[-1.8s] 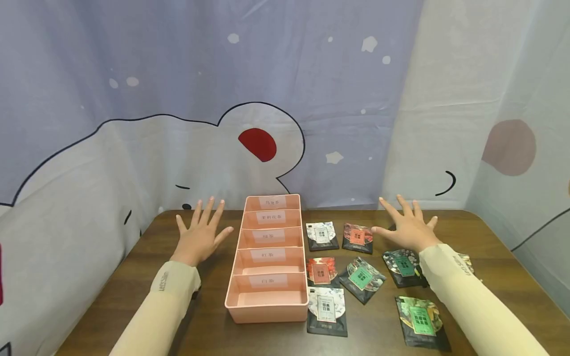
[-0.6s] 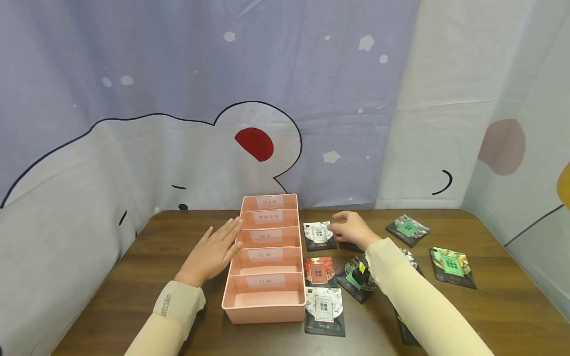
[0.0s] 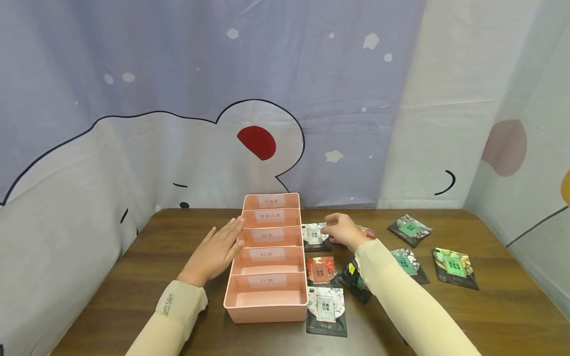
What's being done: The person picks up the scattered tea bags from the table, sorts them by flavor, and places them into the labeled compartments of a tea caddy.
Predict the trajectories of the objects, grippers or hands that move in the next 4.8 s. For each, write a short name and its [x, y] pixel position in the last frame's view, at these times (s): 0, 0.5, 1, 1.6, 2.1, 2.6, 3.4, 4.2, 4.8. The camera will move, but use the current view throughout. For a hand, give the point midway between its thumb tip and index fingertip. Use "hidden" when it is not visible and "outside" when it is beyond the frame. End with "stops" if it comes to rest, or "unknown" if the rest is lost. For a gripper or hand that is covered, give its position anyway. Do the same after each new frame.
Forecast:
white and black tea bag: [314, 236] [313, 236] [315, 235] [322, 229] [323, 228] [314, 231] [283, 264] [285, 287] [285, 286]
right hand: [320, 224] [321, 226] [322, 228] [331, 223] [334, 220] [327, 225] [298, 256] [301, 267] [313, 250]

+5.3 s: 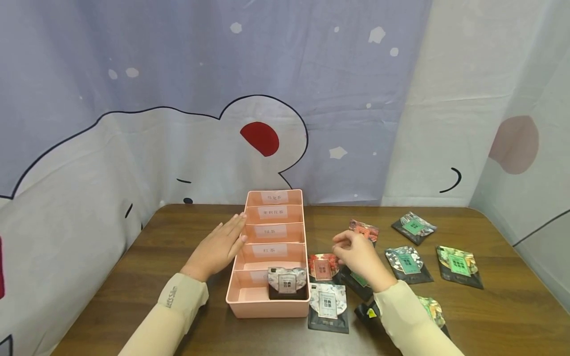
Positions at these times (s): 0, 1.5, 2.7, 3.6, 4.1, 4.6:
red and black tea bag: [323, 268] [324, 267] [325, 231] [298, 231] [289, 240] [287, 255]
right hand: [330, 244] [329, 251] [338, 220] [318, 227] [306, 234] [303, 238]

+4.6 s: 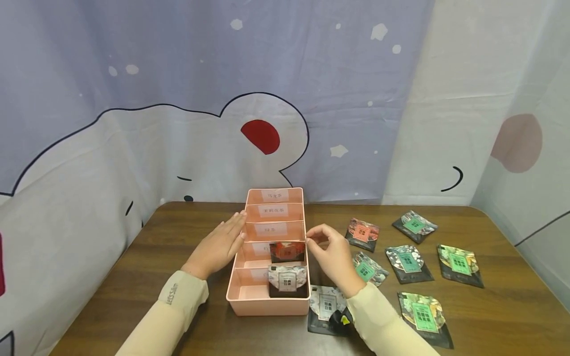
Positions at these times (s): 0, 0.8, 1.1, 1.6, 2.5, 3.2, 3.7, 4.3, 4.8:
white and black tea bag: [328, 310] [328, 310] [328, 310] [328, 310] [332, 303] [331, 281] [328, 268] [333, 238] [313, 237]
right hand: [303, 236] [313, 246] [319, 267] [331, 288] [338, 286] [336, 257] [336, 249] [349, 227] [333, 227]

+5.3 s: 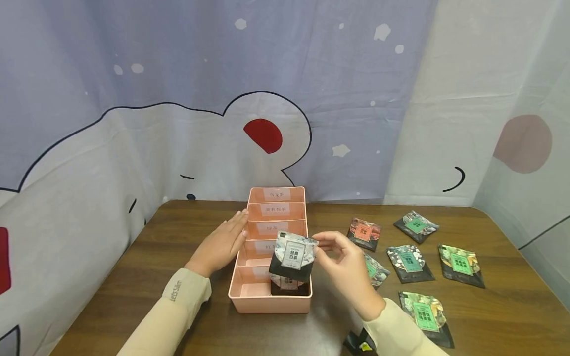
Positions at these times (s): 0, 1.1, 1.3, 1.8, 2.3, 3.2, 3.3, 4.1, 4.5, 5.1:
white and black tea bag: [293, 256] [288, 284] stops
red and black tea bag: [363, 233] [363, 233] [363, 233] [363, 233] [363, 233] [362, 230] [362, 230] [362, 229] [358, 227] [349, 220]
right hand: [311, 243] [310, 256] [319, 251] [346, 237] [357, 228] [364, 228] [364, 228] [365, 220] [364, 217] [359, 213]

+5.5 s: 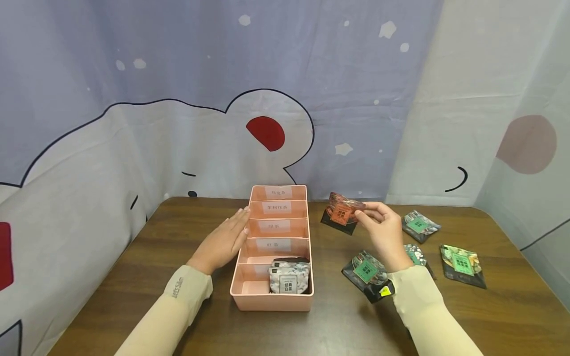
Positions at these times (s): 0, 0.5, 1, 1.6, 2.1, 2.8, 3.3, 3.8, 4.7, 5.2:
red and black tea bag: [341, 214] [324, 215] [300, 227] [292, 243] [292, 252] stops
right hand: [353, 208] [338, 210] [315, 221] [305, 238] [305, 247] [311, 244] [328, 238] [346, 246] [361, 261] [363, 264]

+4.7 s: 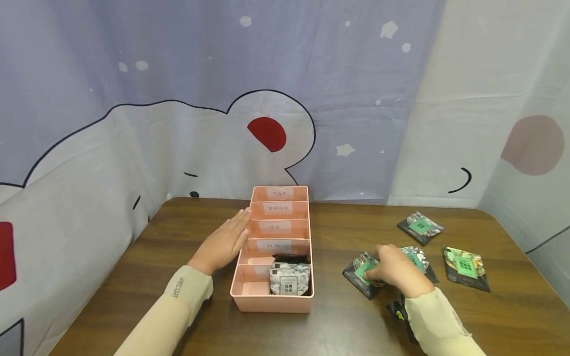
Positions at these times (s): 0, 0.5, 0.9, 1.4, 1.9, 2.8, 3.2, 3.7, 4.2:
green and black tea bag: [366, 274] [364, 273] [362, 270] [358, 263] [356, 251] [346, 244] [344, 233] [329, 222] [306, 216]
right hand: [362, 263] [365, 265] [363, 262] [362, 252] [359, 244] [355, 231] [355, 221] [343, 210] [322, 205]

